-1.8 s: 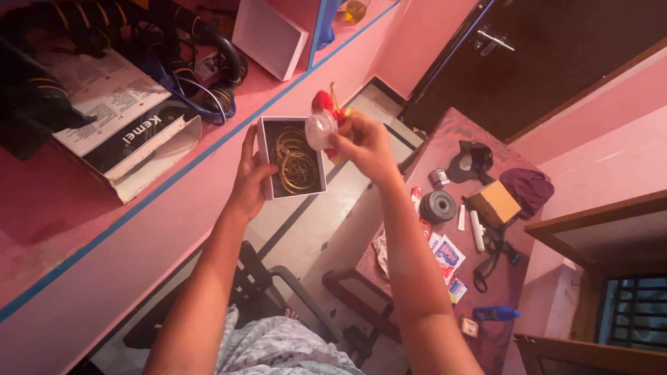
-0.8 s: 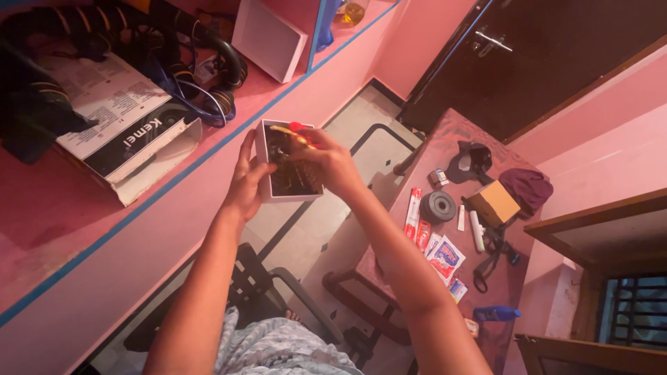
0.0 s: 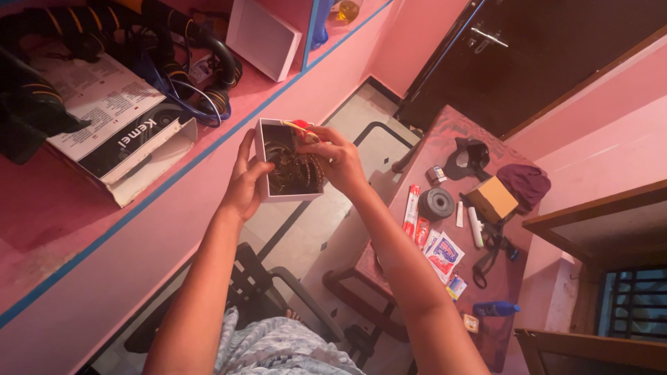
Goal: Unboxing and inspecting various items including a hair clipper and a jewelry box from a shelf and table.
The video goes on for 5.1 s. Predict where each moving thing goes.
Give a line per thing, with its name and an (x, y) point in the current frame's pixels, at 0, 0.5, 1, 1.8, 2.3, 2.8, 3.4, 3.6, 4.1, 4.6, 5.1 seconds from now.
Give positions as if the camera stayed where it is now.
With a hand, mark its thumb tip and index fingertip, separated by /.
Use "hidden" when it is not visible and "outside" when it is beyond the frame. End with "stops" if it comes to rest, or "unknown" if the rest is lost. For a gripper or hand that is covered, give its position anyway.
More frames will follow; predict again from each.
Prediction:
white jewelry box base: (290, 160) (290, 160) (286, 163) (279, 159) (273, 155) (272, 147) (277, 150) (279, 146) (264, 162) (274, 171) (271, 172)
white jewelry box lid with gold lettering: (264, 39) (264, 39) (264, 39) (264, 39) (264, 39) (264, 39) (278, 28) (297, 45) (276, 129) (272, 143) (279, 143)
red pouch with gold trim: (301, 128) (300, 129) (282, 138) (273, 146) (258, 144) (272, 146) (275, 148) (278, 143) hidden hidden hidden
gold bangles and beads: (293, 168) (290, 168) (293, 183) hidden hidden (291, 167) (294, 169) (298, 164) hidden hidden hidden
left hand: (270, 167)/(254, 129) (270, 168)/(254, 128) (266, 168)/(253, 133) (259, 157)/(248, 130) (258, 152)/(239, 125) (258, 148)/(236, 119) (262, 147)/(243, 121) (264, 146)/(241, 120) (260, 140)/(234, 122) (266, 151)/(241, 125) (258, 152)/(241, 128)
right hand: (312, 156)/(298, 147) (313, 154)/(298, 146) (282, 154)/(275, 126) (270, 175)/(269, 169) (264, 162)/(260, 153) (293, 53)/(311, 52) (295, 52)/(306, 47) (312, 70)/(327, 58) (293, 180)/(298, 158) (272, 168)/(300, 121) (287, 165)/(309, 127)

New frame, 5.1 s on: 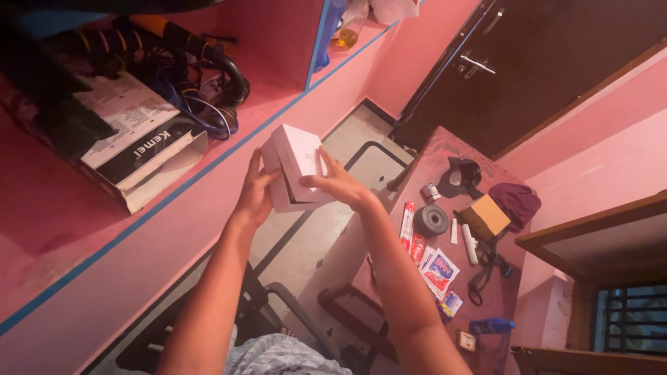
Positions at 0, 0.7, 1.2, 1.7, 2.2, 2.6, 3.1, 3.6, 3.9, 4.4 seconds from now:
white jewelry box base: (286, 190) (283, 186) (299, 200) (298, 209) hidden hidden hidden hidden hidden hidden
white jewelry box lid with gold lettering: (300, 162) (295, 166) (300, 170) (300, 176) (314, 172) (310, 167) (325, 173) (365, 195) (406, 208) (446, 238)
left hand: (275, 170)/(257, 149) (270, 163)/(260, 150) (274, 167)/(262, 152) (274, 170)/(259, 150) (286, 183)/(259, 164) (285, 180)/(253, 163) (300, 183)/(280, 168) (347, 196)/(323, 176) (381, 217)/(370, 206) (418, 243)/(418, 237)
right hand: (304, 183)/(322, 147) (289, 188)/(318, 150) (321, 162)/(307, 167) (319, 168)/(303, 177) (330, 168)/(317, 175) (337, 174)/(320, 178) (344, 191)/(331, 195) (382, 214)/(372, 218) (417, 233)/(406, 233) (446, 268)/(436, 261)

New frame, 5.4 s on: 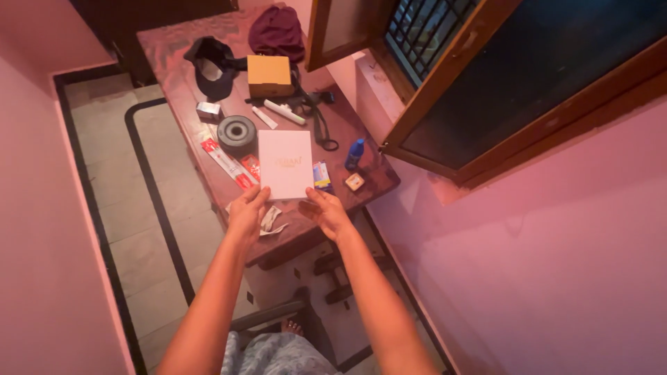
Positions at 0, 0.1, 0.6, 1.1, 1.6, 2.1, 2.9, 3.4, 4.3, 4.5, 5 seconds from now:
white jewelry box lid with gold lettering: (285, 164) (285, 164) (296, 164) (348, 179) (388, 182) (401, 182) (374, 181) stops
left hand: (266, 190)/(267, 183) (267, 189)/(268, 183) (281, 192)/(281, 182) (306, 196)/(310, 191) (319, 188)/(323, 184) (338, 188)/(343, 184) (317, 178)/(319, 171) (257, 184)/(256, 173) (109, 233)/(107, 221) (71, 243)/(71, 230) outside
right hand: (310, 190)/(304, 190) (310, 192)/(303, 187) (317, 186)/(314, 184) (358, 200)/(353, 199) (392, 197)/(389, 199) (405, 196)/(407, 199) (348, 168)/(346, 171) (277, 170)/(281, 169) (123, 215)/(131, 211) (82, 228)/(91, 223) outside

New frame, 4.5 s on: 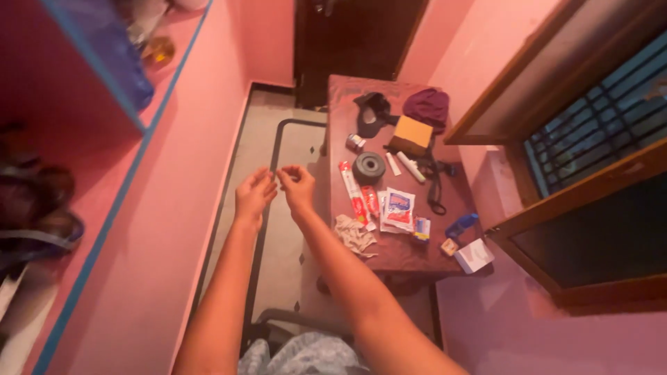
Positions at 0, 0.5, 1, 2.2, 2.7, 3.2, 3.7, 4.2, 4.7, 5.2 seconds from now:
Kemei hair clipper box: (21, 318) (21, 318) (21, 318) (21, 318) outside outside outside outside outside outside
black and orange push-up bar: hidden (11, 184) (11, 184) (11, 184) (11, 184) (27, 193) (47, 178) (92, 173) (100, 149) (106, 151)
left hand: (268, 176)/(268, 168) (200, 190)/(199, 182) (111, 221)/(105, 208) outside outside outside outside outside outside outside
right hand: (279, 170)/(283, 170) (213, 168)/(212, 171) (121, 195)/(116, 199) outside outside outside outside outside (2, 145)/outside (27, 124)/(28, 113)

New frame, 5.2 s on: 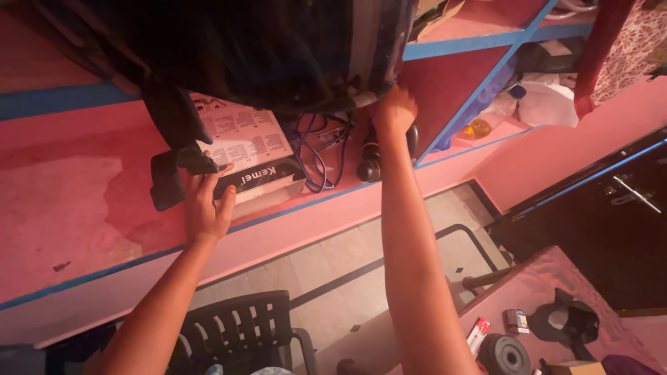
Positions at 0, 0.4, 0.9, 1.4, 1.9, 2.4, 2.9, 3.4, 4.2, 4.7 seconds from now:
Kemei hair clipper box: (245, 149) (240, 142) (234, 146) (224, 141) (219, 142) (193, 159) (154, 161) (156, 170) (181, 165) (192, 158)
black and orange push-up bar: (386, 144) (379, 142) (377, 120) stops
left hand: (233, 187)/(230, 164) (241, 189)/(225, 164) (239, 195)/(226, 164) (212, 194)/(204, 157) (217, 197)/(221, 168) (138, 193)/(145, 170) (78, 177)/(41, 177) (64, 184)/(53, 174) (87, 178)/(109, 169) (107, 173)/(136, 159)
right hand: (379, 94)/(386, 89) (356, 101)/(381, 80) (255, 143)/(256, 120) (226, 162)/(234, 140) (231, 163)/(231, 133) (239, 167)/(247, 147) (212, 161)/(231, 151) (231, 146)/(246, 136) (249, 154)/(265, 149) (267, 145)/(268, 145)

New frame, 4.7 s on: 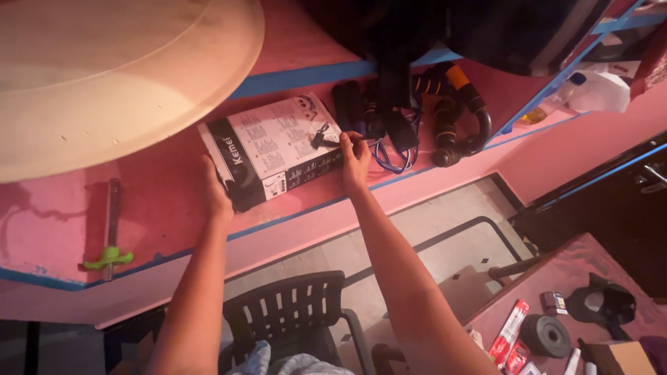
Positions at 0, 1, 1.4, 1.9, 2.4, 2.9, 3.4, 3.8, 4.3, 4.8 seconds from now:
Kemei hair clipper box: (275, 147) (273, 149) (278, 149) (281, 145) (282, 146) (288, 145) (297, 149) (302, 145) (301, 145) (297, 148)
left hand: (203, 160)/(220, 149) (225, 166)/(207, 139) (226, 163)/(227, 156) (228, 159)/(232, 157) (230, 157)/(227, 148) (224, 161)/(218, 150) (229, 161)/(218, 155) (221, 170)/(204, 157) (216, 167)/(198, 153) (197, 158)/(198, 158)
right hand: (344, 135)/(342, 136) (353, 135)/(353, 128) (348, 139)/(349, 139) (351, 140)/(350, 136) (356, 141)/(353, 144) (362, 147)/(358, 152) (370, 147)/(365, 157) (375, 149)/(369, 149) (376, 151)/(370, 153) (372, 147)/(366, 152)

